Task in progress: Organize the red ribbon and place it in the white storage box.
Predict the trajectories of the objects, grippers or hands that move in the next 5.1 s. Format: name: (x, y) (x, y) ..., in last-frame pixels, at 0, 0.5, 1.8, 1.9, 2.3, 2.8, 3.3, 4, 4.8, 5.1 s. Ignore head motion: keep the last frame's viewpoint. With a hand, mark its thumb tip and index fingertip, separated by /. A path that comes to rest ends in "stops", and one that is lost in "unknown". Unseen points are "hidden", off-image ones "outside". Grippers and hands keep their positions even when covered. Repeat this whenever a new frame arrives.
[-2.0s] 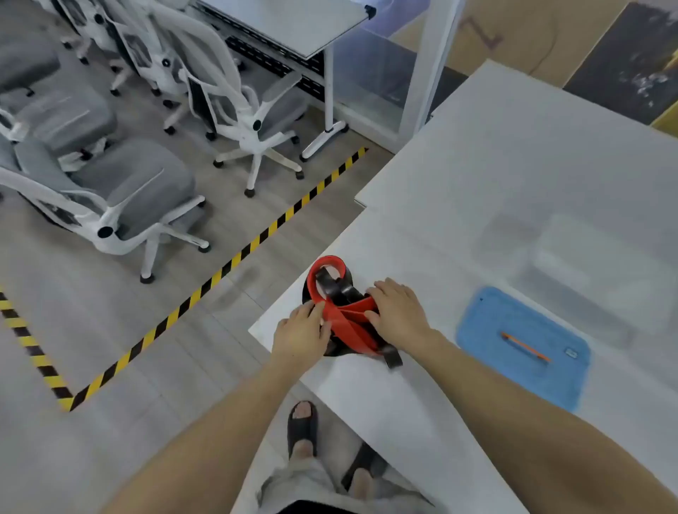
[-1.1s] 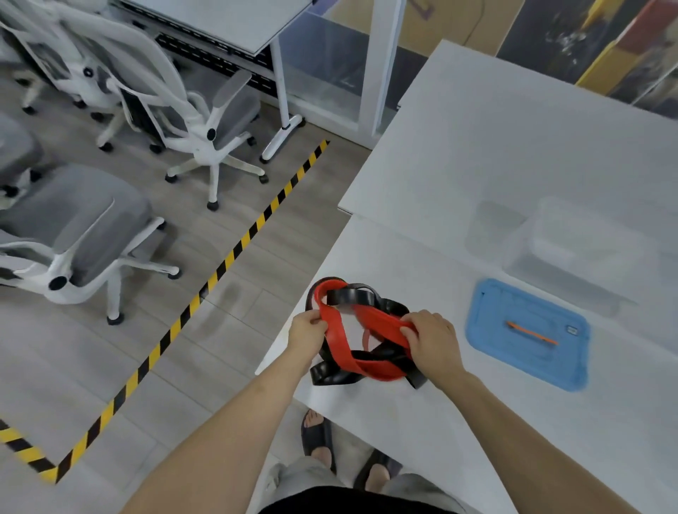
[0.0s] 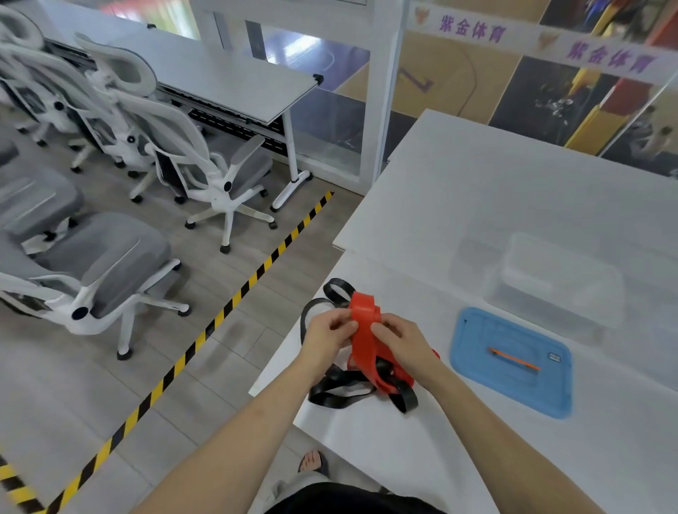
red rubber ribbon loop: (369, 341) (400, 321) (394, 318) (389, 318) (401, 303) (416, 283) (433, 257) (450, 259) (530, 435) (534, 466)
left hand: (355, 324)/(363, 319) (371, 337)/(387, 336) (379, 325)/(379, 328) (375, 317)/(379, 317) (376, 311)/(382, 300) (412, 283)/(416, 246) (439, 264)/(447, 260) (443, 236)/(462, 231) (510, 431)/(521, 416) (495, 468)/(499, 447)
right hand: (373, 324)/(367, 327) (415, 289)/(408, 290) (405, 325)/(389, 293) (412, 310)/(390, 300) (426, 265)/(403, 252) (458, 189)/(441, 169) (506, 186)/(496, 166) (460, 292)/(460, 283) (545, 487)/(547, 460) outside/(520, 485)

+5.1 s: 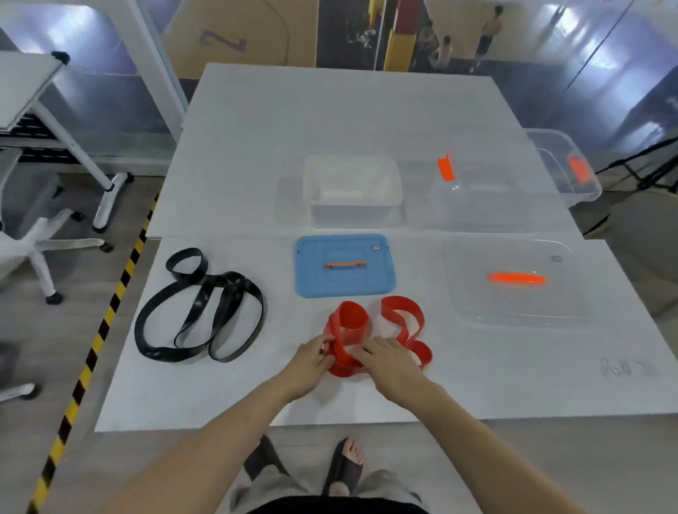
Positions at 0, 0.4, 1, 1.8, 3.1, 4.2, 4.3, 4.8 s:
black rubber ribbon loop: (201, 307) (201, 307) (201, 307) (196, 314) (362, 304) (596, 365) (582, 363) (544, 367)
left hand: (332, 356)/(334, 338) (322, 371)/(320, 352) (240, 354)/(239, 336) (151, 341)/(139, 325) (326, 314)/(339, 284) (579, 360)/(592, 350) (566, 360)/(576, 351) (526, 365)/(520, 354)
right hand: (384, 374)/(355, 357) (356, 387)/(350, 372) (280, 339)/(276, 330) (210, 309)/(225, 277) (390, 305)/(404, 289) (640, 362)/(646, 351) (626, 363)/(628, 349) (578, 369)/(575, 334)

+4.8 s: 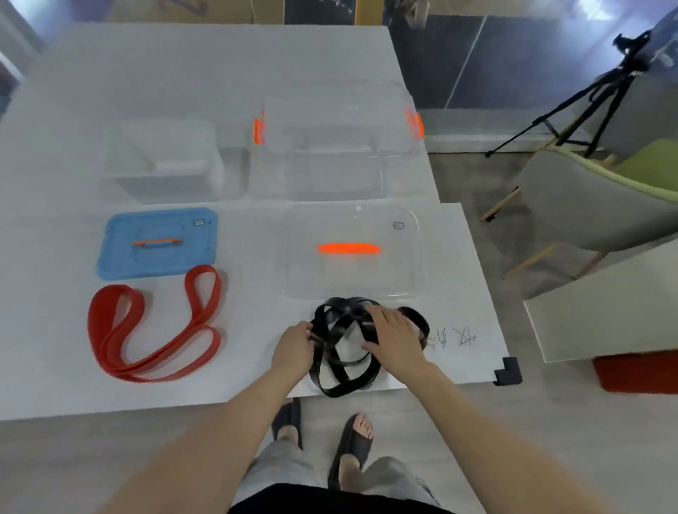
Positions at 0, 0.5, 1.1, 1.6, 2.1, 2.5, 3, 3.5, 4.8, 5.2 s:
red rubber ribbon loop: (154, 329) (154, 329) (154, 329) (154, 329) (154, 329) (150, 332) (149, 332) (78, 320) outside outside
black rubber ribbon loop: (355, 341) (354, 339) (357, 339) (333, 323) stops
left hand: (307, 341)/(312, 330) (296, 344)/(294, 330) (294, 341)/(285, 325) (199, 339)/(199, 320) (97, 344)/(111, 325) (108, 340)/(118, 320) (95, 340)/(110, 323) (8, 266)/(11, 245) outside outside
right hand: (362, 343)/(368, 306) (355, 332)/(363, 297) (344, 329)/(349, 303) (255, 322)/(257, 302) (172, 322)/(189, 309) (177, 310)/(207, 306) (191, 315)/(200, 316) (128, 283)/(123, 277) outside outside

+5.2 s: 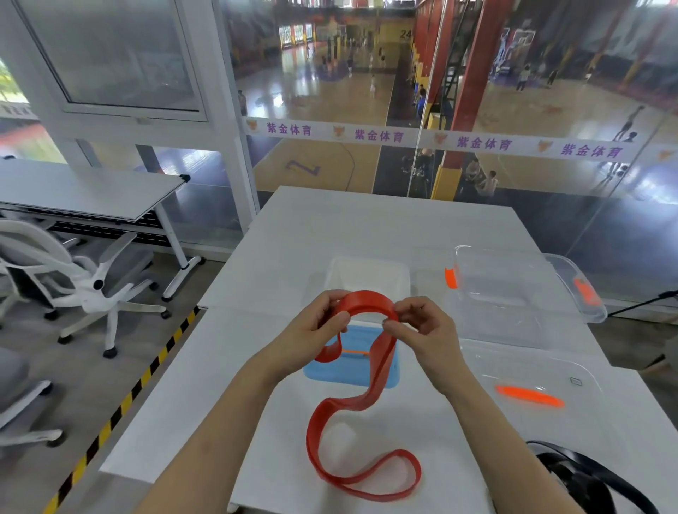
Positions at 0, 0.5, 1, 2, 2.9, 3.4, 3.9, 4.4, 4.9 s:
red rubber ribbon loop: (360, 387) (362, 379) (365, 376) (353, 345) (363, 333) (359, 338) (353, 320) (366, 324) (362, 318)
left hand: (348, 312)/(356, 298) (360, 312)/(357, 281) (355, 302)/(359, 293) (329, 264)/(343, 257) (328, 277)/(338, 262) (358, 294)/(363, 291) (331, 271)/(338, 258) (356, 275)/(364, 262) (345, 266)/(342, 250)
right hand: (384, 327)/(396, 315) (380, 306)/(386, 298) (381, 309)/(389, 299) (366, 320)/(376, 303) (383, 300)/(389, 285) (371, 308)/(378, 295) (365, 307)/(379, 294) (372, 294)/(377, 279) (363, 316)/(380, 289)

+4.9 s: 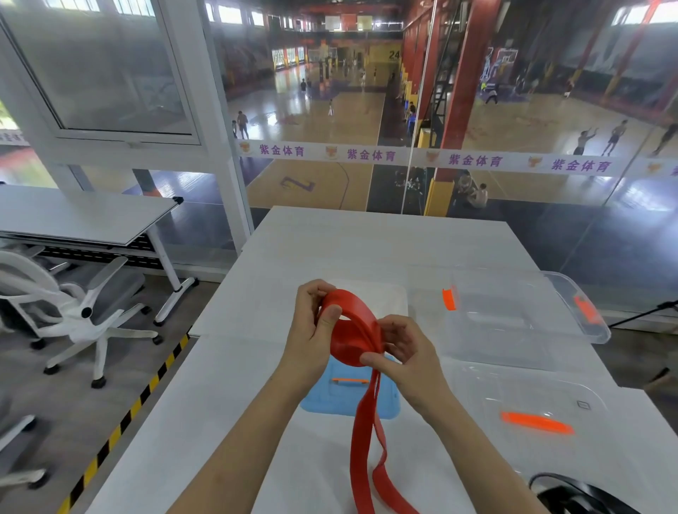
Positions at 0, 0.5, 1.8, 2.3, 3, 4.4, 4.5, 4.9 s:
red rubber ribbon loop: (358, 358) (366, 373) (373, 372) (370, 365) (373, 361) (372, 351) (370, 351) (376, 361)
left hand: (338, 303)/(335, 286) (352, 331)/(359, 311) (367, 328)/(375, 310) (358, 315)/(359, 293) (365, 321)/(371, 304) (344, 300)/(355, 282) (345, 300)/(357, 283) (353, 318)/(354, 302)
right hand: (359, 354)/(376, 324) (370, 353)/(379, 333) (380, 345)/(389, 324) (378, 347)/(390, 326) (378, 344)/(386, 318) (387, 341)/(402, 314) (388, 339)/(403, 317) (391, 337)/(401, 318)

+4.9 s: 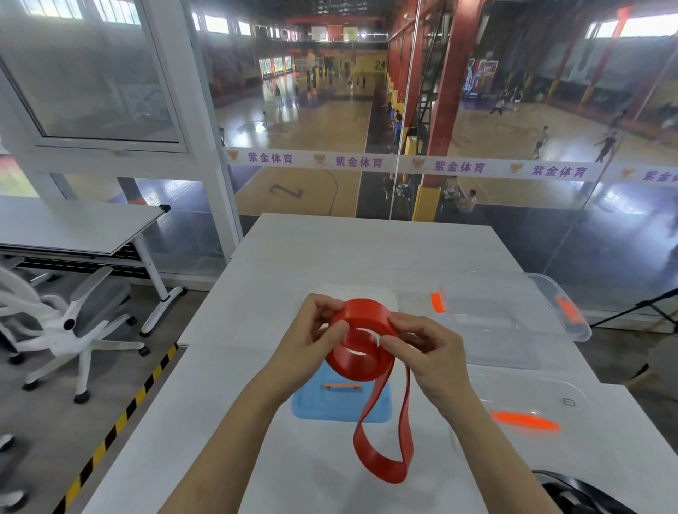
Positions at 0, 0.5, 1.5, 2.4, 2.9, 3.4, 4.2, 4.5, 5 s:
red rubber ribbon loop: (367, 362) (370, 360) (373, 348) (377, 347) (372, 329) (361, 345) (329, 354) (329, 341) (352, 308)
left hand: (343, 321)/(344, 305) (352, 313)/(365, 298) (346, 308)/(358, 288) (357, 313)/(368, 291) (344, 300)/(354, 284) (347, 317)/(358, 295) (323, 332)/(331, 314) (320, 314)/(324, 300) (331, 282)/(339, 277)
right hand: (380, 338)/(390, 320) (379, 343)/(388, 317) (387, 349)/(397, 315) (385, 335)/(396, 316) (390, 328)/(400, 305) (373, 339)/(383, 319) (349, 337)/(352, 322) (344, 325)/(351, 310) (367, 301)/(371, 289)

